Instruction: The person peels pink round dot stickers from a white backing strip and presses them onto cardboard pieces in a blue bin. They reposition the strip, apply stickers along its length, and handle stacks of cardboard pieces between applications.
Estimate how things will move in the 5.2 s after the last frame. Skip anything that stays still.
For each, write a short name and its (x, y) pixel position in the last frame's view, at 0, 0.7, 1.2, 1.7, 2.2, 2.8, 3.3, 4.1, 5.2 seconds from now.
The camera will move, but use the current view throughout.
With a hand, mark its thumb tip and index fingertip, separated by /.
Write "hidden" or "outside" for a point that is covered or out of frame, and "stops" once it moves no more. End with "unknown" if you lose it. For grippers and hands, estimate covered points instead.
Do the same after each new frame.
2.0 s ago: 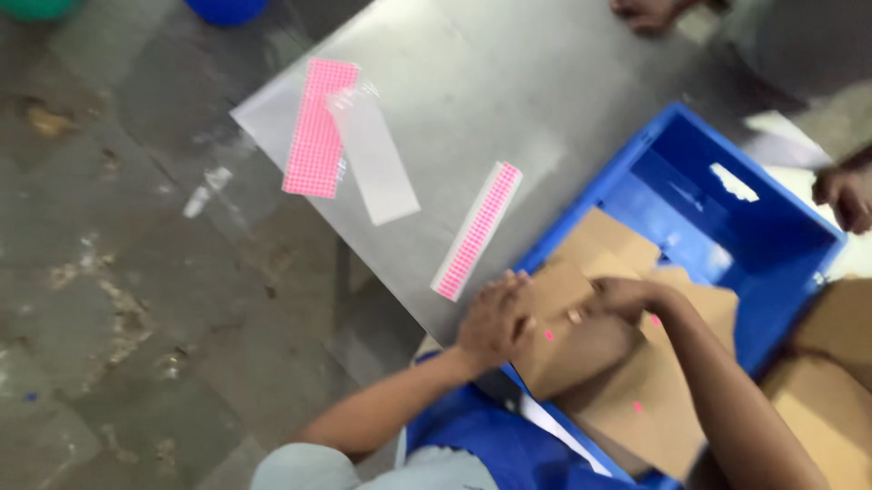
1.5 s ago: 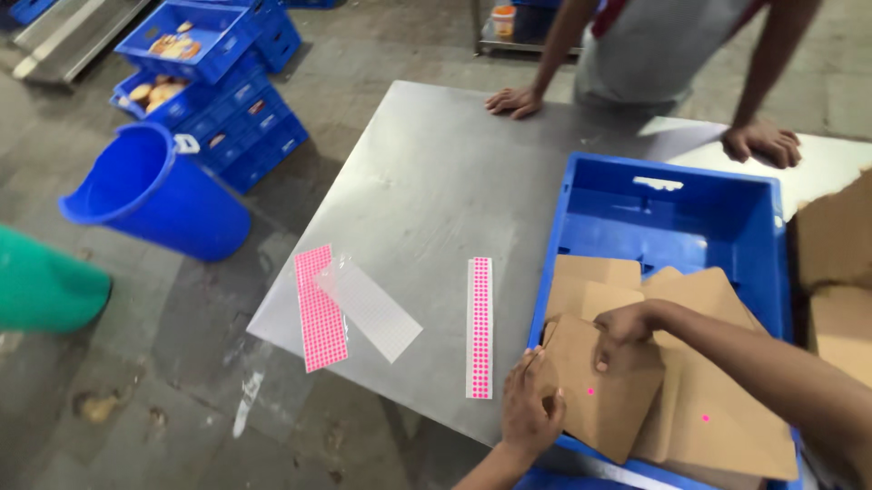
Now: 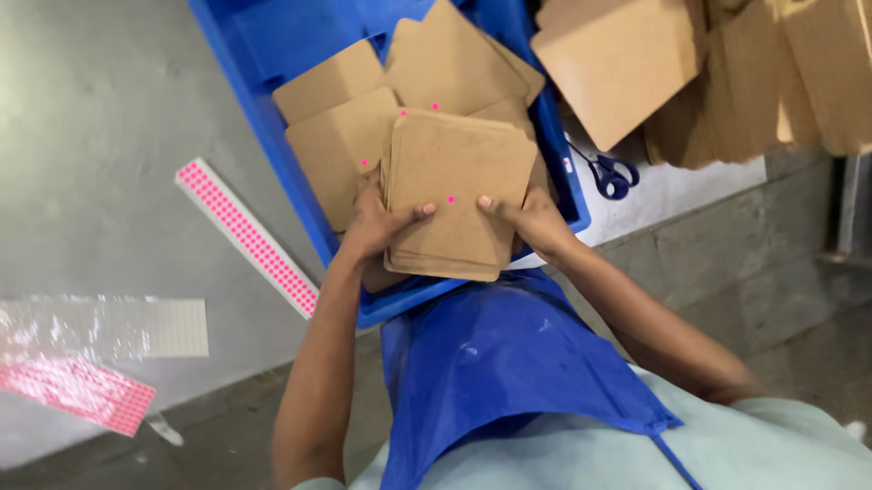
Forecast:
thick stack of brown cardboard squares: (454, 195) (452, 208) (482, 187) (503, 166) (515, 152) (544, 141) (530, 128) (491, 183) (605, 88)
single cardboard square with pink dot: (518, 136) (518, 136) (555, 147) (629, 124) (518, 152) hidden hidden hidden hidden
small bunch of cardboard squares: (456, 65) (456, 65) (456, 65) (456, 65) (456, 65) (456, 65) (456, 65) (456, 65) (485, 75)
left hand: (433, 212)/(396, 158) (431, 199)/(422, 189) (463, 186)/(459, 173) (487, 167)/(470, 149) (506, 145)/(489, 133) (542, 184)/(495, 119) (531, 176)/(472, 118) (453, 198)/(407, 163) (516, 54)/outside
right hand: (486, 203)/(486, 194) (499, 194)/(551, 176) (558, 136)/(548, 137) (663, 120)/(672, 99) (534, 127)/(541, 114) (561, 162)/(564, 97) (542, 161)/(557, 84) (519, 165)/(502, 131) (637, 121)/(617, 99)

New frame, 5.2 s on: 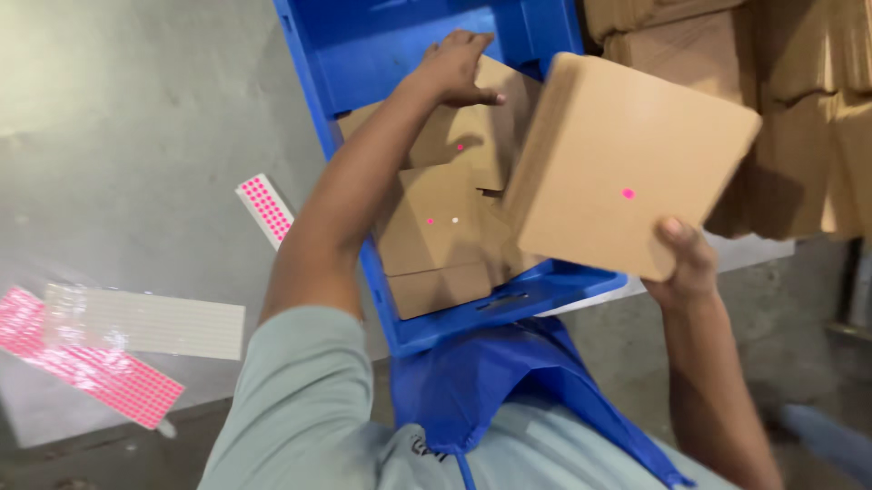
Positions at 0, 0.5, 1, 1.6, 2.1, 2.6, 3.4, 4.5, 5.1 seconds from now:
thick stack of brown cardboard squares: (627, 166) (694, 233) (655, 238) (634, 243) (629, 240) (629, 234) (675, 213) (678, 274) (670, 269)
small bunch of cardboard squares: (470, 125) (461, 119) (441, 102) (490, 156) (479, 181) (468, 206) (500, 144) hidden (485, 133)
left hand: (512, 102)/(498, 23) (507, 97)/(481, 74) (492, 76)/(448, 67) (514, 116)/(503, 90) unknown
right hand: (670, 223)/(644, 179) (725, 290)/(701, 257) (686, 290)/(659, 251) (669, 292)/(644, 257) (662, 289)/(633, 255) (662, 281)/(638, 243) (704, 268)/(676, 226) (713, 327)/(683, 293) (704, 324)/(674, 284)

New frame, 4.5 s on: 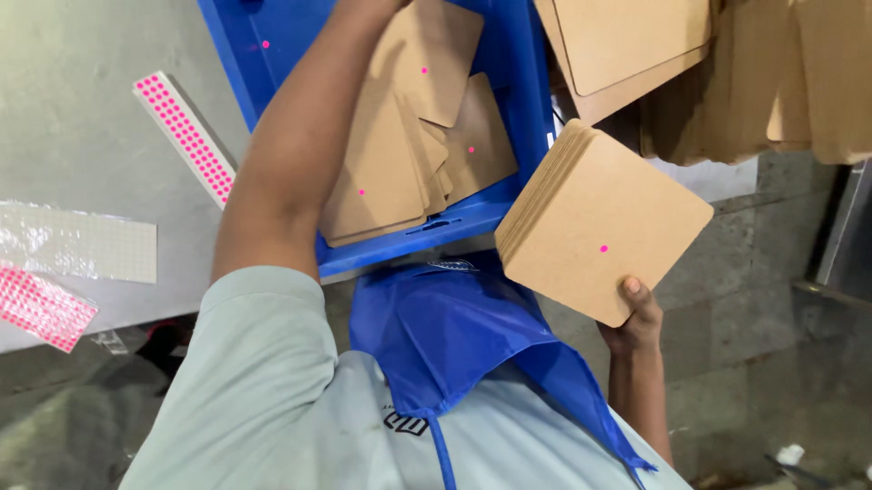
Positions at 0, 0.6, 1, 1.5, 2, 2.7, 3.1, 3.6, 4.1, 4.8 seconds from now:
thick stack of brown cardboard squares: (605, 222) (592, 215) (493, 171) (355, 179) (366, 177) (368, 164) (388, 177) (392, 176) (378, 123) (385, 174)
right hand: (631, 282)/(611, 245) (617, 278)/(599, 234) (526, 217)/(514, 178) (414, 204)/(420, 163) (487, 88)/(494, 73) (421, 108)/(436, 70) (422, 86)/(407, 90) (421, 180)/(428, 111) (427, 189)/(471, 44) (430, 223)/(436, 103)

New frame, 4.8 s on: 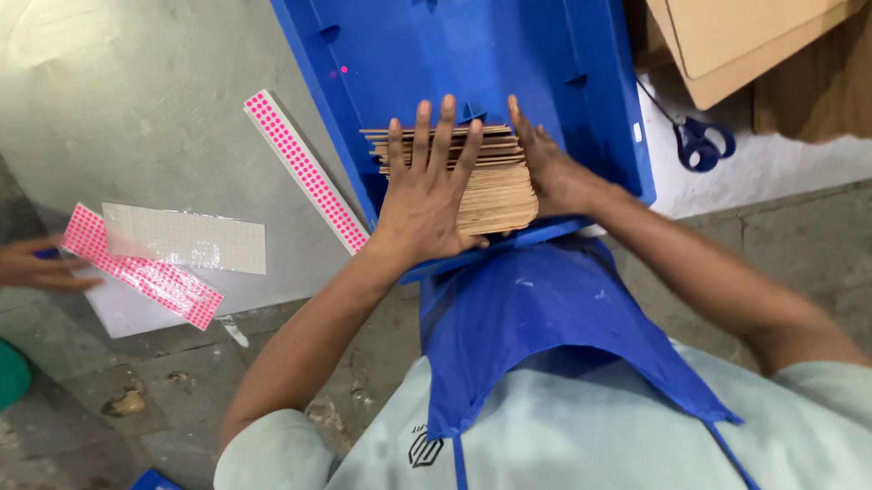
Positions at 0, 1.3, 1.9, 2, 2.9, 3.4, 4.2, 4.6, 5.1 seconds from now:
thick stack of brown cardboard squares: (461, 180) (455, 176) (453, 167) (450, 168) (440, 186) (395, 197) outside outside outside
left hand: (488, 245)/(474, 123) (409, 156)/(357, 96) (524, 187)/(476, 90) (534, 200)/(491, 97) (457, 223)/(493, 125) (404, 237)/(411, 92) outside outside outside
right hand: (504, 225)/(512, 104) (495, 210)/(477, 131) (486, 213)/(463, 139) (481, 212)/(460, 129) (476, 209)/(465, 113) (456, 244)/(439, 134) outside outside outside

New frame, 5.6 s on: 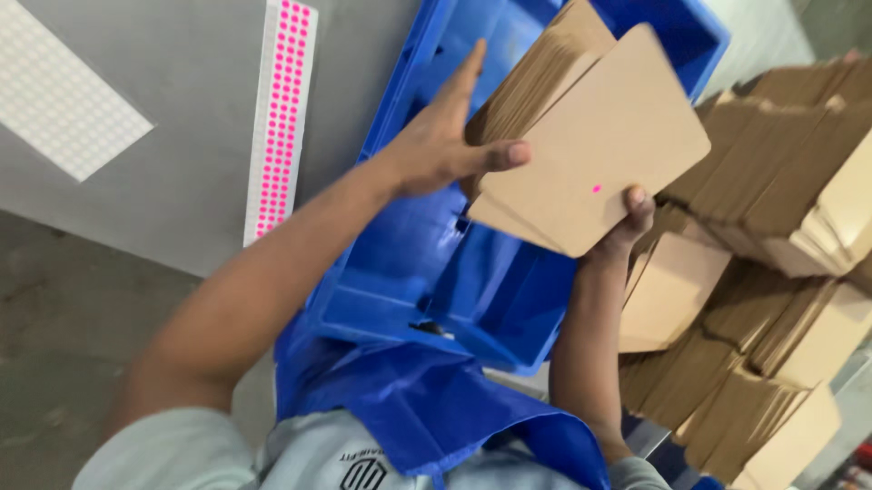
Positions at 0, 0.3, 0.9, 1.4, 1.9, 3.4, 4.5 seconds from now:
thick stack of brown cardboard squares: (589, 136) (542, 191) (489, 203) (535, 170) (476, 13) outside outside
narrow white strip of pink dot stickers: (279, 125) (279, 125) (279, 125) (279, 125) (279, 125) (223, 155) (269, 205)
left hand: (516, 162)/(478, 51) (491, 247)/(494, 117) (435, 271)/(479, 135) (487, 223)/(516, 94) outside (269, 277)/(239, 237) (375, 287)/(359, 246)
right hand: (627, 195)/(608, 142) (558, 259)/(559, 200) (485, 268)/(556, 194) (534, 244)/(553, 191) (542, 62)/(517, 17) (434, 393)/(448, 360) (593, 341)/(629, 344)

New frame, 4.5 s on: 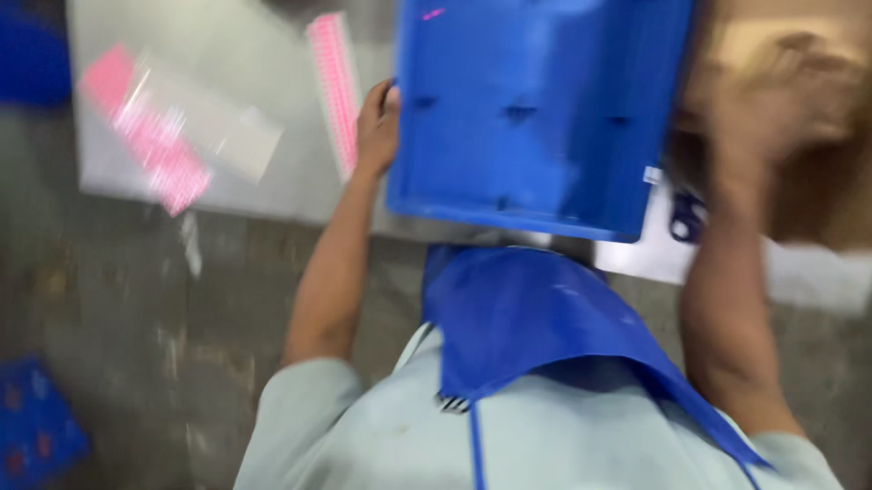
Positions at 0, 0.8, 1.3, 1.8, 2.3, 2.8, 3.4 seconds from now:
narrow white strip of pink dot stickers: (337, 95) (447, 67) (416, 40) (398, 18) (428, 5) (315, 22) (200, 95)
blue-handled scissors: (685, 214) (685, 214) (685, 214) (680, 199) (743, 246) (478, 90) (251, 91)
left hand: (399, 88)/(386, 71) (466, 145)/(467, 143) (424, 122)/(413, 126) (404, 103)/(375, 84) (436, 90)/(417, 80) (354, 80)/(320, 71) (236, 126)/(186, 121)
right hand: (711, 69)/(790, 52) (515, 186)/(522, 138) (616, 196)/(606, 188) (671, 220)/(718, 202) (738, 266)/(722, 248) (484, 96)/(477, 104) (310, 137)/(305, 123)

